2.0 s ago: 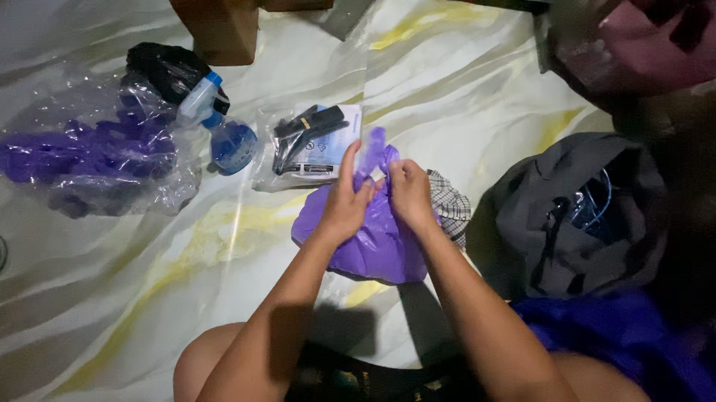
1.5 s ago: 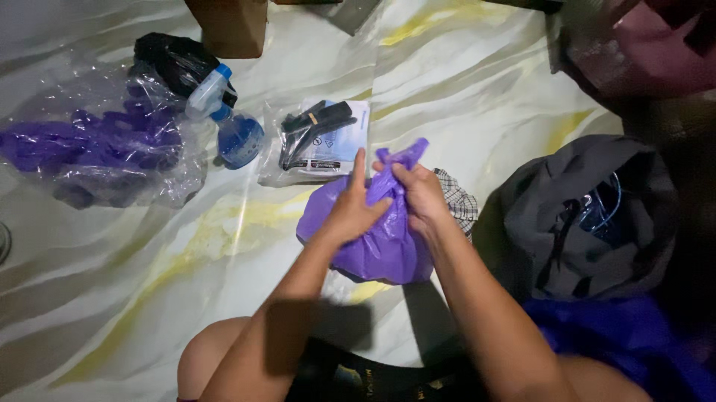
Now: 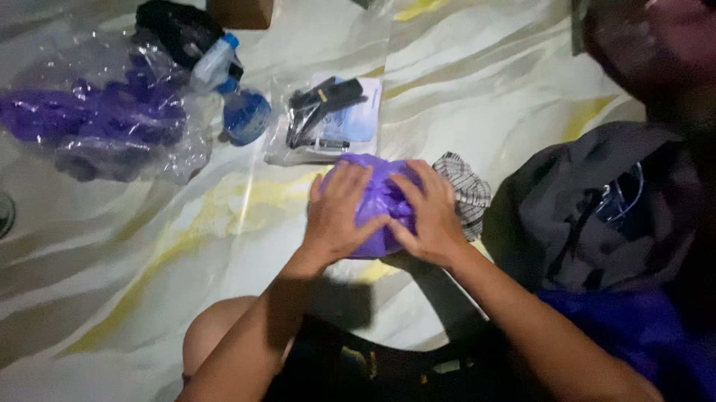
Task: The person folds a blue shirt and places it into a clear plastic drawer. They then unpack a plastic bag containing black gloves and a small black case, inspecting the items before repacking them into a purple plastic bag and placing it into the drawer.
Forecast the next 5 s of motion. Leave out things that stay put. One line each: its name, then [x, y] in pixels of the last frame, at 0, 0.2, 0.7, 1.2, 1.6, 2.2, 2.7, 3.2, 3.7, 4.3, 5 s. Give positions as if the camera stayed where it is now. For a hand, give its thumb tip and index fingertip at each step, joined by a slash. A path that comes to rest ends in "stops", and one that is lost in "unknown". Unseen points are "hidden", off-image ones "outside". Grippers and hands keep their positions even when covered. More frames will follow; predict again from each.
filled purple plastic bag: [378, 208] [379, 213] [376, 212] [377, 214] [379, 215] [388, 209] [387, 210] [373, 223] [368, 209] outside hidden
black-and-white checkered cloth: [464, 193] [464, 193] [464, 193] [464, 193] [464, 193] [471, 183] [441, 165] [464, 187] [464, 187] [464, 187] hidden
left hand: [377, 215]/[361, 175] [378, 212]/[371, 186] [375, 209]/[370, 191] [374, 209]/[371, 194] [375, 200]/[366, 192] [365, 202]/[351, 177] [363, 206]/[349, 185] [352, 209]/[343, 196] [255, 188]/[270, 166] outside unknown
right hand: [398, 221]/[399, 184] [377, 224]/[381, 183] [376, 222]/[383, 188] [375, 220]/[383, 192] [376, 212]/[388, 196] [467, 191]/[477, 173] [442, 181]/[451, 162] [377, 247]/[365, 199] [391, 197]/[389, 180] outside unknown

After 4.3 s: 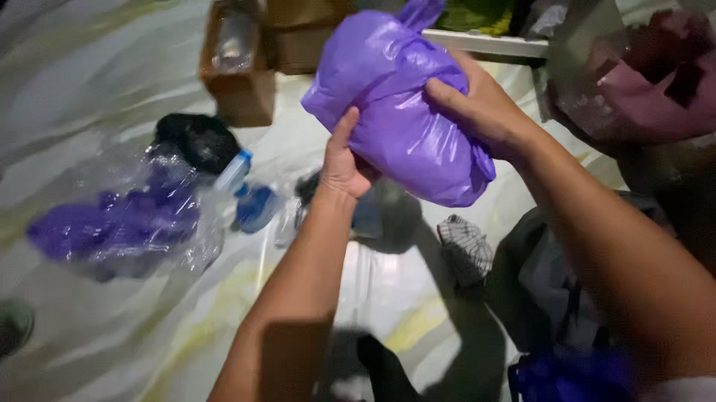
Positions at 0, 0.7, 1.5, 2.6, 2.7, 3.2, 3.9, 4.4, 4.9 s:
filled purple plastic bag: [397, 109] outside hidden hidden hidden hidden hidden hidden hidden
left hand: [352, 115]/[380, 103] outside unknown
right hand: [428, 87]/[423, 56] outside unknown

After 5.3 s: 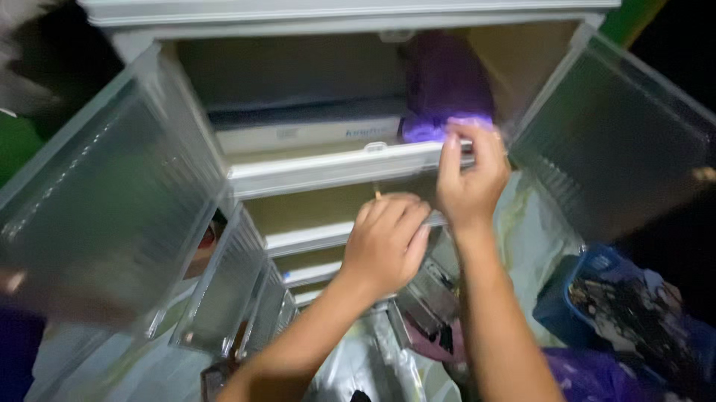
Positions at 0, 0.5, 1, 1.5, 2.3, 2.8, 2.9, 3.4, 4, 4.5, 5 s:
left hand: [423, 233]/[424, 211] outside outside outside outside outside outside outside outside outside outside
right hand: [456, 139]/[455, 131] outside outside outside outside/[336, 394] outside/[347, 394] outside outside outside outside outside

